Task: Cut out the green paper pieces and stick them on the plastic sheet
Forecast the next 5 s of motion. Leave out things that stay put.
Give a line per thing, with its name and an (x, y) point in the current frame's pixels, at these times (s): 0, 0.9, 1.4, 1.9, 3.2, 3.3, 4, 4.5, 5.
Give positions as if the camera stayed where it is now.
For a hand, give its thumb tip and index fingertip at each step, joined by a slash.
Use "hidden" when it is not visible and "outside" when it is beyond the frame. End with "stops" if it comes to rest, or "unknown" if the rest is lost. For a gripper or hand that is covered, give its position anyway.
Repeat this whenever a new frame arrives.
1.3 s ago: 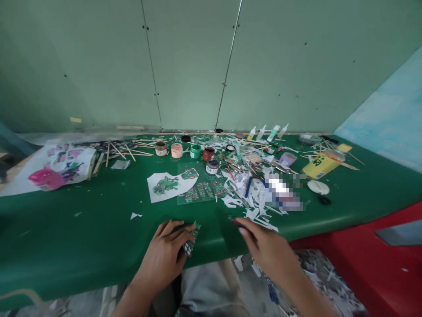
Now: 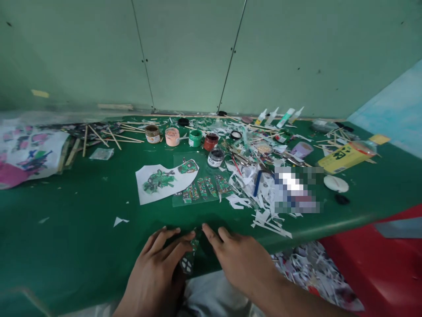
green patterned paper strip: (191, 252) (214, 188) (205, 186) (203, 185) (199, 190) (195, 194) (199, 160) (188, 166) (190, 167)
white paper with green painted figure: (164, 180) (163, 178) (162, 180) (168, 170) (117, 156) (134, 171) (148, 134) stops
left hand: (166, 268)/(195, 251) (160, 190)/(164, 181) (188, 184)/(187, 166) (163, 164)/(164, 167) (103, 160)/(102, 162) (135, 180)/(136, 183) (180, 164)/(180, 156) (183, 156)/(182, 151) (186, 156)/(184, 150)
right hand: (228, 250)/(203, 226) (219, 191)/(217, 192) (211, 191)/(210, 195) (210, 193)/(207, 196) (206, 199)/(201, 201) (204, 203)/(199, 206) (198, 159)/(204, 164) (193, 166)/(188, 152) (196, 170)/(192, 160)

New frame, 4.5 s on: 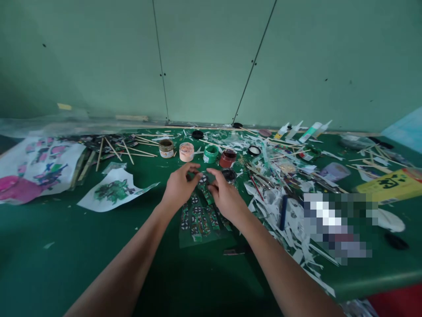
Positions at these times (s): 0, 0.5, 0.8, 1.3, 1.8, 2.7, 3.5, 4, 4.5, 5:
green patterned paper strip: (204, 187) (207, 186) (204, 186) (204, 176) (205, 172) (203, 176) (205, 191) (209, 195) (198, 191) (198, 191)
white paper with green painted figure: (112, 191) (112, 191) (112, 191) (112, 191) (112, 191) (112, 191) (112, 191) (112, 191) (112, 191) (170, 163)
left hand: (199, 175)/(199, 169) (202, 174)/(201, 166) (199, 174)/(198, 166) (197, 165)/(200, 161) (194, 160)/(196, 158) (196, 165)/(194, 161) (198, 179)/(198, 171) (205, 196)/(211, 184) (181, 184)/(184, 171) (155, 173)/(158, 164)
right hand: (211, 186)/(206, 170) (213, 190)/(209, 178) (212, 190)/(209, 182) (207, 187)/(209, 178) (211, 188)/(211, 190) (213, 189)/(215, 200) (211, 200)/(216, 213) (218, 200)/(212, 198) (216, 201)/(210, 200) (213, 200)/(208, 196)

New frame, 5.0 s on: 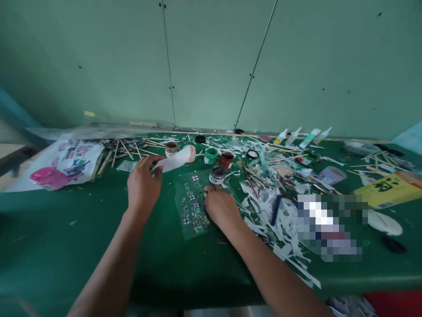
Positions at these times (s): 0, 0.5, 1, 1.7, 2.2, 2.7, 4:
small dark craft knife: (222, 241) (222, 241) (208, 244) (187, 248) (176, 245) (176, 246) hidden
white paper with green painted figure: (173, 161) (173, 251) (166, 256) (177, 286) (176, 289) (176, 289) (202, 224)
left hand: (159, 168)/(162, 160) (134, 263)/(155, 249) (145, 269)/(150, 255) (160, 265)/(163, 239) (161, 269)/(164, 231) (162, 269)/(163, 231) (140, 257)/(149, 244)
right hand: (209, 195)/(206, 192) (228, 222)/(219, 213) (212, 231)/(210, 212) (190, 251)/(195, 248) (174, 248)/(179, 244) (185, 245)/(175, 247) (212, 229)/(212, 215)

